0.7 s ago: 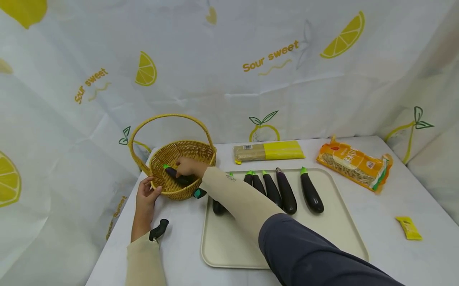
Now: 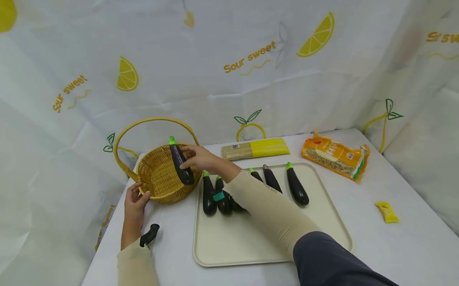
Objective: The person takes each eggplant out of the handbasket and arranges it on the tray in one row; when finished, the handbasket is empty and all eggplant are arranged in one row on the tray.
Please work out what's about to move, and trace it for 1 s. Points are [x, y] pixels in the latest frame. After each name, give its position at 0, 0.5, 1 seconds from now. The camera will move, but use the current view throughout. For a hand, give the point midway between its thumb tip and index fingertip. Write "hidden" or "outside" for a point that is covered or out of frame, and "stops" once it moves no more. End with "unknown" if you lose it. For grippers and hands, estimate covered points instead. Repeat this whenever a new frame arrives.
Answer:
dark purple eggplant with green stem: [181, 163] [233, 162] [295, 163]
right hand: [184, 158] [239, 157] [298, 155]

